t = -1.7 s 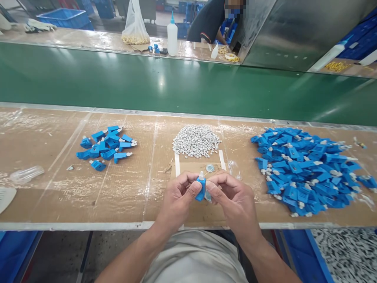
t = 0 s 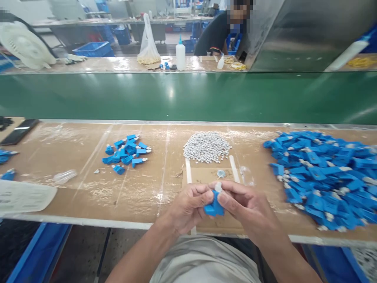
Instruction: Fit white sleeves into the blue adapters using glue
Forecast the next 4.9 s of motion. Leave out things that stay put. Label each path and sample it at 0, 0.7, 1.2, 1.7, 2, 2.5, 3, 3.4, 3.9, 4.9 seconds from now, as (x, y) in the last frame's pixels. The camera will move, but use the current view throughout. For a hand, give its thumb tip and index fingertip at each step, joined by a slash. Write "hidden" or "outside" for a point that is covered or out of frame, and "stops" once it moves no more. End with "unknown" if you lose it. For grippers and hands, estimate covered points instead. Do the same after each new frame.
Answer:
blue adapter with white tip: (215, 204) (149, 177) (107, 159) stops
blue adapter with white tip: hidden hidden hidden (262, 141) (235, 170) (197, 185) (198, 186) (214, 196) (221, 200) (214, 200)
thin wooden glue stick: hidden hidden hidden hidden hidden hidden (224, 198) (236, 193) (231, 192) (239, 189)
right hand: (216, 194)/(206, 189) (271, 164)/(265, 162) (255, 138)/(258, 136) (277, 139)/(263, 142) (247, 169)/(237, 167) (226, 194)/(225, 191) (227, 198)/(222, 198) (247, 187)/(244, 188) (241, 191)/(239, 191) (246, 188)/(246, 188)

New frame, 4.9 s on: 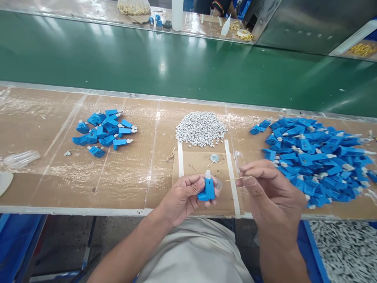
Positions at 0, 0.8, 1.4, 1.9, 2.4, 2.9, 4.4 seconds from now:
blue adapter with white tip: (207, 189) (192, 186) (192, 184) (198, 189) (203, 189) (204, 192) (212, 195)
small white sleeve: hidden hidden hidden hidden (226, 172) (219, 183) (223, 190)
left hand: (209, 179)/(216, 185) (191, 176)/(200, 182) (190, 175)/(200, 178) (194, 178)/(206, 183) (201, 177)/(212, 184) (205, 180)/(209, 190) (219, 183)/(214, 195)
right hand: (243, 178)/(244, 178) (201, 148)/(198, 150) (194, 142)/(193, 144) (233, 155)/(228, 164) (230, 172)/(225, 172) (222, 182)/(219, 186) (228, 191)/(212, 177)

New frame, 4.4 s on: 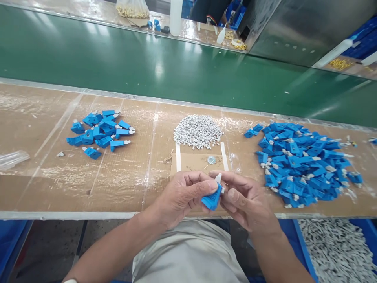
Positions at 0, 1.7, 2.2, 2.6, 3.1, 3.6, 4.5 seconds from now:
blue adapter with white tip: (250, 134) (249, 141) (209, 172) (199, 173) (194, 184) (198, 186) (213, 192)
left hand: (220, 184)/(214, 196) (197, 178)/(197, 173) (218, 167)/(219, 162) (201, 169)/(206, 162) (194, 182)/(200, 173) (199, 184)/(201, 181) (216, 187)/(219, 188)
right hand: (228, 191)/(212, 178) (248, 137)/(245, 140) (227, 194)/(213, 190) (222, 182)/(219, 180) unknown

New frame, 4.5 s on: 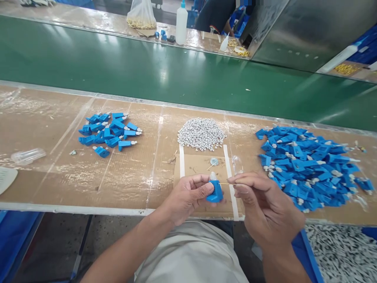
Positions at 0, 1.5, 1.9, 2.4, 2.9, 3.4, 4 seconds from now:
blue adapter with white tip: (214, 190) (197, 188) (194, 188) (192, 186) (189, 184) (205, 184) (207, 182)
thin wooden glue stick: (224, 183) (220, 162) hidden hidden hidden hidden hidden
left hand: (218, 185)/(220, 187) (197, 183)/(201, 183) (194, 181)/(198, 184) (195, 200)/(199, 190) (188, 181)/(193, 178) (207, 180)/(208, 175) (211, 178)/(211, 176)
right hand: (238, 186)/(235, 184) (228, 166)/(221, 163) (196, 149)/(196, 153) unknown

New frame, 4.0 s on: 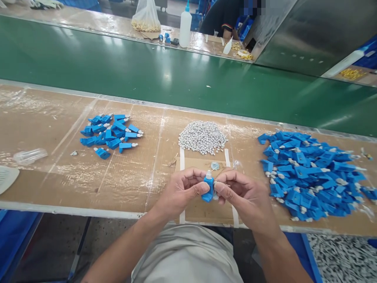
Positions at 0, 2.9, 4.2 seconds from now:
blue adapter with white tip: (263, 138) (248, 162) (191, 180)
left hand: (212, 184)/(212, 182) (230, 177)/(227, 154) (195, 175)/(193, 179)
right hand: (216, 185)/(215, 187) (245, 161)/(246, 150) (216, 188)/(211, 187)

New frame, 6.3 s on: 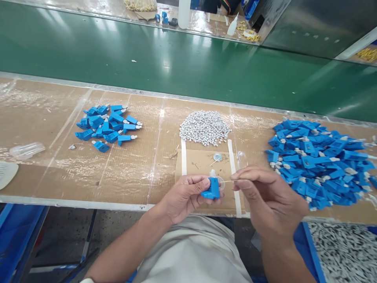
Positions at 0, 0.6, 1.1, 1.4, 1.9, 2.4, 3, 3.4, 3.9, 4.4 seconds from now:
blue adapter with white tip: (212, 187) (205, 187) (198, 184) (199, 182) (197, 181) (217, 179) (216, 185) (216, 183) (216, 185) (225, 183)
small white sleeve: hidden hidden hidden hidden (225, 151) (232, 175) (226, 176) (227, 177) hidden hidden
left hand: (214, 180)/(221, 189) (203, 181)/(213, 186) (196, 176)/(204, 182) (197, 177)/(206, 183) (195, 172)/(205, 176) (217, 172)/(226, 177) (220, 173)/(219, 187) (219, 173)/(222, 182) (224, 175)/(222, 186) (235, 172)/(227, 185)
right hand: (241, 180)/(240, 180) (229, 180)/(225, 175) (208, 143)/(204, 147) (207, 144)/(205, 149) (227, 152)/(225, 151) (235, 176)/(231, 174) (231, 176)/(226, 181) (232, 180)/(225, 180) (230, 181)/(229, 180) (236, 178)/(221, 171)

